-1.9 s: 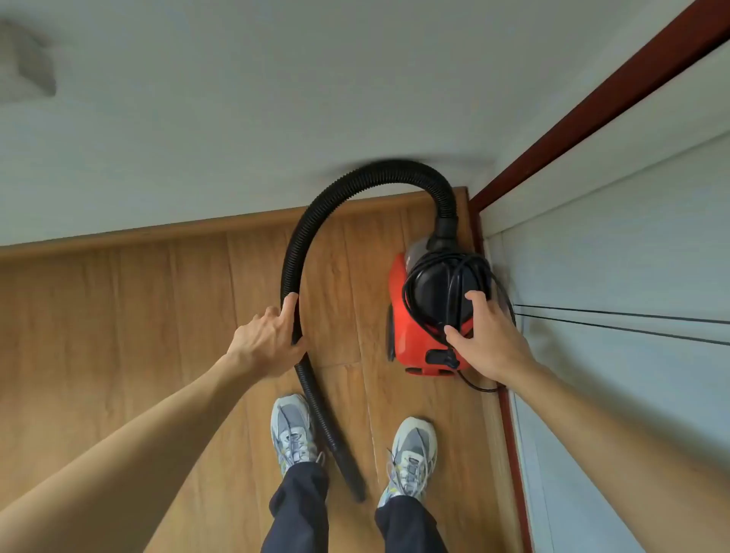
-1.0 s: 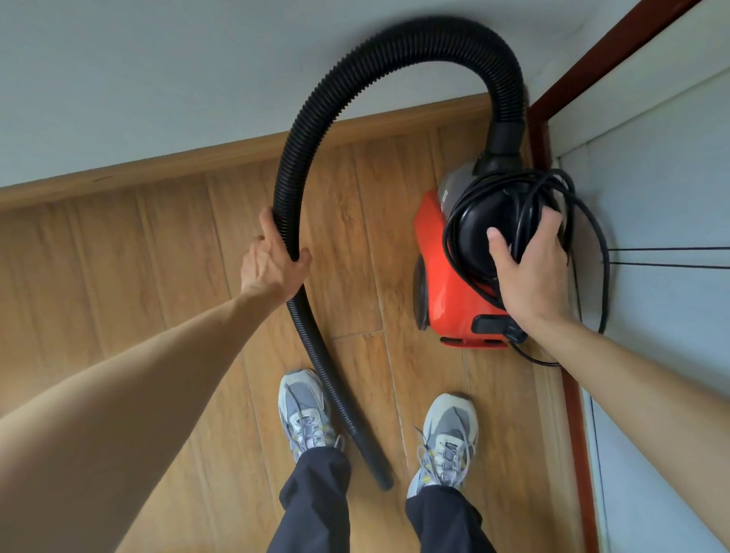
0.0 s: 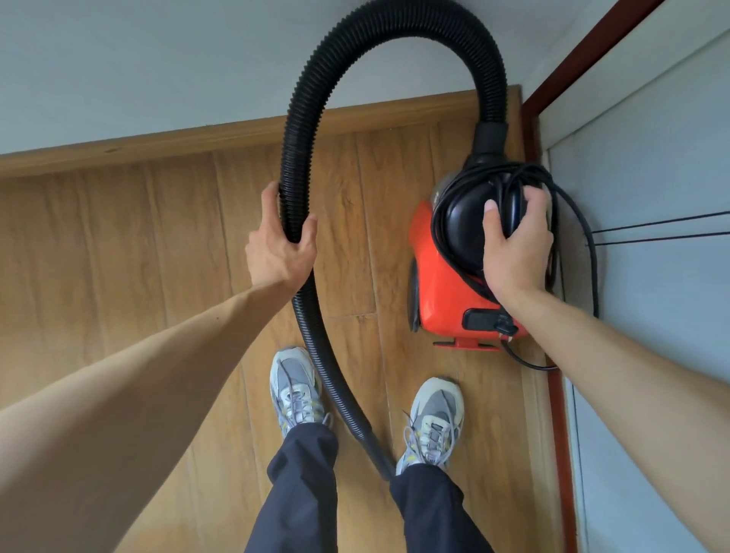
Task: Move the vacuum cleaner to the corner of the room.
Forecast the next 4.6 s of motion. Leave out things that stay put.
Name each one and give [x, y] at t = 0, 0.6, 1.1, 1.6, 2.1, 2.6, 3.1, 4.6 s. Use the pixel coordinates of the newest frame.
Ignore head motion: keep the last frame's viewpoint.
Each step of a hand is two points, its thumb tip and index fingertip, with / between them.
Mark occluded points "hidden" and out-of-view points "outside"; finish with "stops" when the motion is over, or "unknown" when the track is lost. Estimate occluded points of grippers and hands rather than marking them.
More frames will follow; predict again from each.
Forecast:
red canister vacuum cleaner: [476, 260] [529, 298] [589, 395] hidden hidden hidden hidden hidden
black ribbed vacuum hose: [299, 143] [212, 60] outside hidden hidden hidden hidden hidden
black power plug with cord: [504, 324] [588, 387] outside hidden hidden hidden hidden hidden
left hand: [308, 212]/[279, 182] [244, 195]/[196, 141] outside unknown
right hand: [497, 199]/[518, 189] [542, 202]/[557, 179] [618, 213]/[642, 144] unknown

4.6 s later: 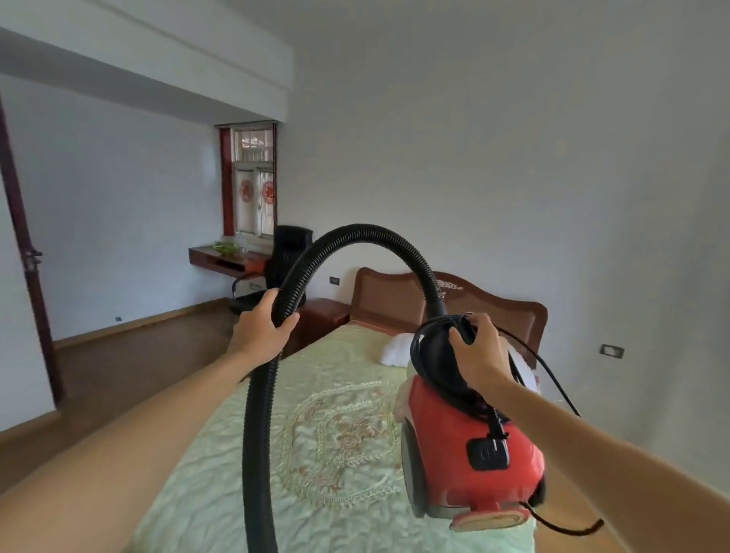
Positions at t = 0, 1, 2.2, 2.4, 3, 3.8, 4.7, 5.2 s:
red canister vacuum cleaner: [468, 429] [216, 341] [42, 317] [34, 312] [24, 294] [17, 282] [20, 265] [75, 257]
black ribbed vacuum hose: [285, 304] [9, 276] outside outside outside outside outside outside
black power plug with cord: [498, 440] [235, 344] [65, 316] [55, 312] [44, 293] [32, 282] [32, 266] [82, 259]
left hand: [297, 312]/[283, 290] [27, 285]/outside outside outside outside outside outside [6, 229]/outside
right hand: [453, 328]/[464, 319] [192, 274]/[206, 266] [17, 257]/[32, 252] [10, 254]/[24, 249] [3, 245]/[14, 241] [1, 242]/[9, 240] [13, 232]/[22, 231] [72, 230]/[81, 229]

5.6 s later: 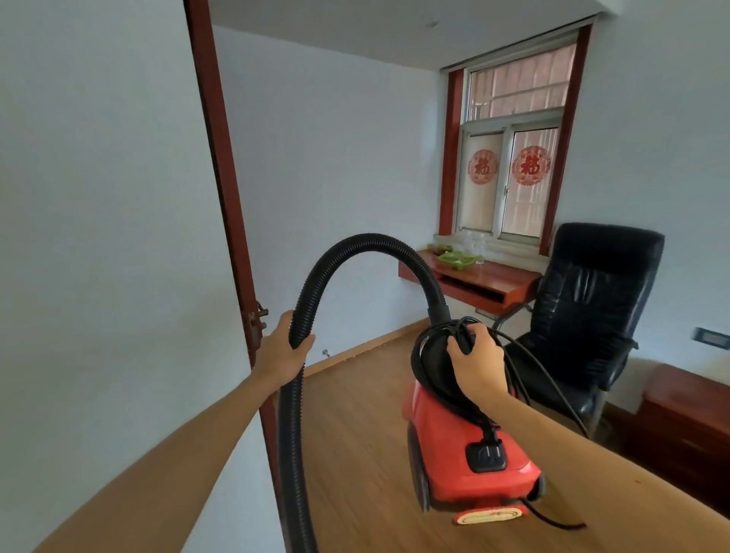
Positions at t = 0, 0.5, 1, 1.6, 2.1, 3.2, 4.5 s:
red canister vacuum cleaner: [467, 425] [504, 373] [513, 337] [513, 304] [488, 289] [433, 301] [429, 382]
black ribbed vacuum hose: [301, 323] [381, 281] [415, 257] [432, 240] [417, 239] [377, 272] [376, 362]
black power plug with cord: [492, 445] [519, 381] [524, 342] [522, 304] [497, 286] [442, 290] [438, 375]
left hand: [315, 333]/[299, 310] [391, 296]/[379, 282] [420, 274]/[411, 263] [431, 256]/[422, 247] [415, 253]/[406, 247] [376, 285]/[370, 280] [379, 369]/[370, 365]
right hand: [454, 337]/[463, 328] [494, 307]/[501, 304] [511, 282]/[518, 279] [507, 262]/[512, 260] [480, 255]/[484, 254] [423, 279]/[424, 278] [418, 365]/[418, 364]

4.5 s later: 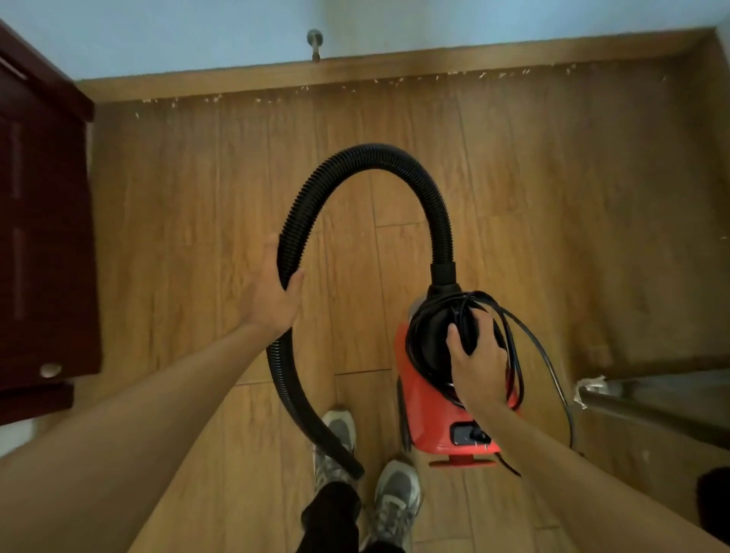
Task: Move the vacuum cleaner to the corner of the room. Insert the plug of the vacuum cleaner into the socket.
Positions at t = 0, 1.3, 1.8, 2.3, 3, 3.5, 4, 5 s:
red canister vacuum cleaner: [453, 382] [442, 323] [450, 321] stops
black ribbed vacuum hose: [292, 242] [322, 230] [316, 231] [392, 186] stops
black power plug with cord: [480, 434] [460, 363] stops
left hand: [299, 263]/[281, 229] [325, 263]/[314, 241] [328, 262]/[303, 239] [372, 165]/[321, 103] unknown
right hand: [455, 324]/[464, 306] [450, 289]/[462, 275] [444, 296]/[468, 282] [485, 188]/[522, 144] unknown

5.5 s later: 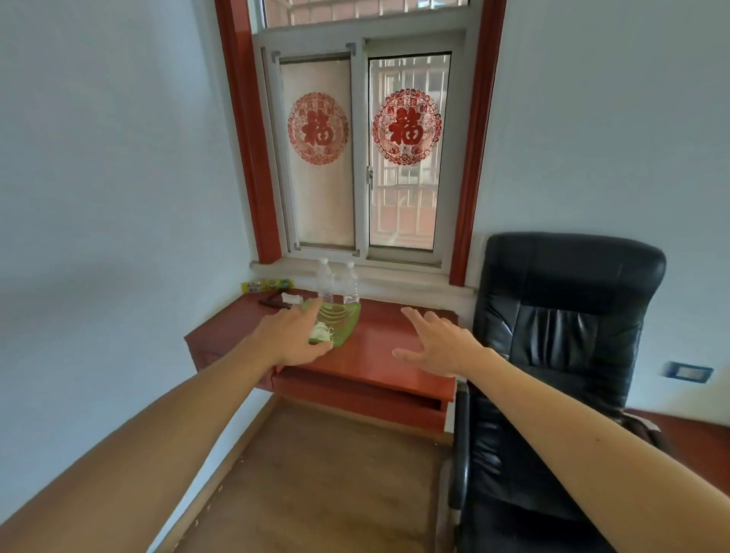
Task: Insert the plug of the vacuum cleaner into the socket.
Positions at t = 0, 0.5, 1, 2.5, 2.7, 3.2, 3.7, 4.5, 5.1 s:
black power plug with cord: outside outside outside outside outside outside outside outside [605, 425]
left hand: [333, 340]/[323, 295] [351, 386]/[352, 346] [354, 518]/[358, 476] outside outside outside outside outside [513, 493]/[513, 495]
right hand: [393, 350]/[405, 305] [398, 398]/[418, 362] outside/[428, 528] outside outside outside outside outside [592, 431]/[596, 438]

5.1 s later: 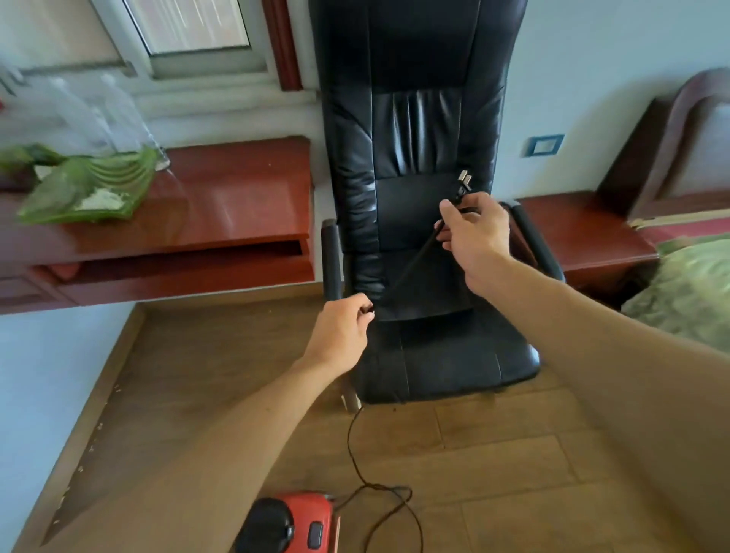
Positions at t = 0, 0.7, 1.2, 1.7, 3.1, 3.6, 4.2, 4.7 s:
black power plug with cord: [462, 189] outside hidden hidden hidden outside outside outside
left hand: [370, 311]/[371, 313] [433, 142]/[435, 140] [575, 16]/outside unknown
right hand: [446, 201]/[452, 206] outside unknown

